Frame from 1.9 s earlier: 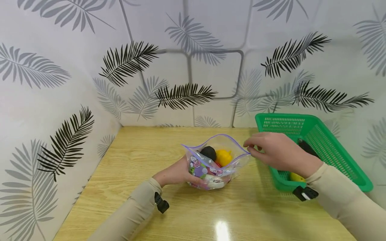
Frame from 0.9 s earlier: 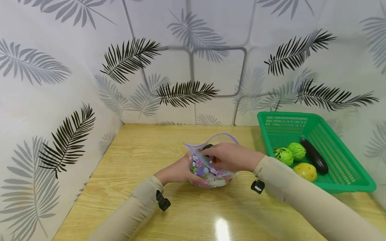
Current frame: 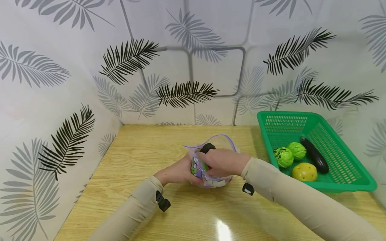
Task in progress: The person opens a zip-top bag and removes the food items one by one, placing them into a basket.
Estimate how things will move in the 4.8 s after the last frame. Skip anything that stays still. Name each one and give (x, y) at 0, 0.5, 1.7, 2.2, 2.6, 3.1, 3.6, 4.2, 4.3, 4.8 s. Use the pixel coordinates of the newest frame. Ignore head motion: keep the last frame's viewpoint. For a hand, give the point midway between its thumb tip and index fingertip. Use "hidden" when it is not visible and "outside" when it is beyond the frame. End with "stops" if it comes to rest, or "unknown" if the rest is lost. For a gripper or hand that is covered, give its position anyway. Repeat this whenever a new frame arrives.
bumpy green artichoke: hidden hidden (224, 148) (265, 142) (288, 156) (291, 169) (290, 173) stops
right hand: (202, 161) (202, 159) (225, 145) (262, 141) (281, 153) (281, 166) (275, 159) (235, 151) (229, 151) (211, 151)

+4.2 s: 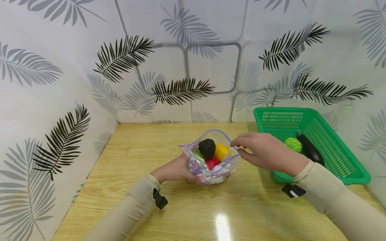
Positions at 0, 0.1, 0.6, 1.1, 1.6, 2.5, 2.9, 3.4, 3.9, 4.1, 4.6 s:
dark avocado: (207, 148) (207, 148) (206, 149) (207, 150) (209, 151) (264, 128) (278, 134) (275, 139) (271, 138) stops
right hand: (232, 148) (226, 148) (208, 148) (208, 146) (210, 148) (261, 129) (271, 132) (271, 136) (262, 139) (250, 142) (218, 155)

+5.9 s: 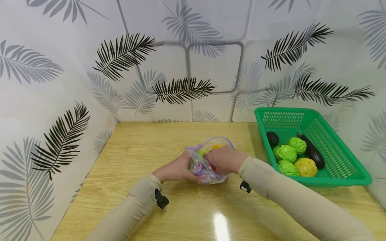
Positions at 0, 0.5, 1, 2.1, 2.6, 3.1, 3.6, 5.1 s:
small red apple: (212, 167) (213, 169) hidden (222, 156) (279, 141) (280, 149) (279, 152) (279, 155)
right hand: (212, 163) (210, 160) (209, 160) (219, 155) (269, 140) (275, 149) (275, 150) (214, 163)

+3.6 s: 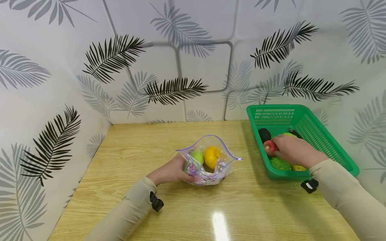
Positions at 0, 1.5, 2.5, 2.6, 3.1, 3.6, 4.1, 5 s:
right hand: (267, 146) (208, 161) (209, 173) stops

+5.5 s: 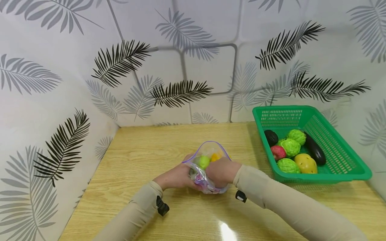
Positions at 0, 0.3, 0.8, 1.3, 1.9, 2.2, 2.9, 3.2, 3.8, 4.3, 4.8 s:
white radish with green leaves: hidden hidden (209, 174) (224, 158) (273, 127) (287, 118) (287, 130) stops
right hand: (216, 177) (217, 177) (211, 170) (230, 155) (276, 126) (288, 122) (285, 132) (286, 131) (240, 141) (207, 162) (202, 162)

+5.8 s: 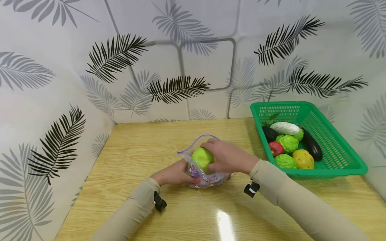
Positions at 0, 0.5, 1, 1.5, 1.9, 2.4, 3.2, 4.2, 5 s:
smooth light green fruit: (203, 158) (230, 145) (290, 144) (316, 157) (325, 158) (334, 160) stops
bright yellow lemon: (214, 159) (214, 159) (214, 159) (214, 159) (214, 159) (214, 159) hidden (206, 165) (250, 142)
right hand: (205, 154) (232, 143) (284, 141) (306, 151) (307, 150) (254, 150) (209, 161) (202, 161) (243, 139)

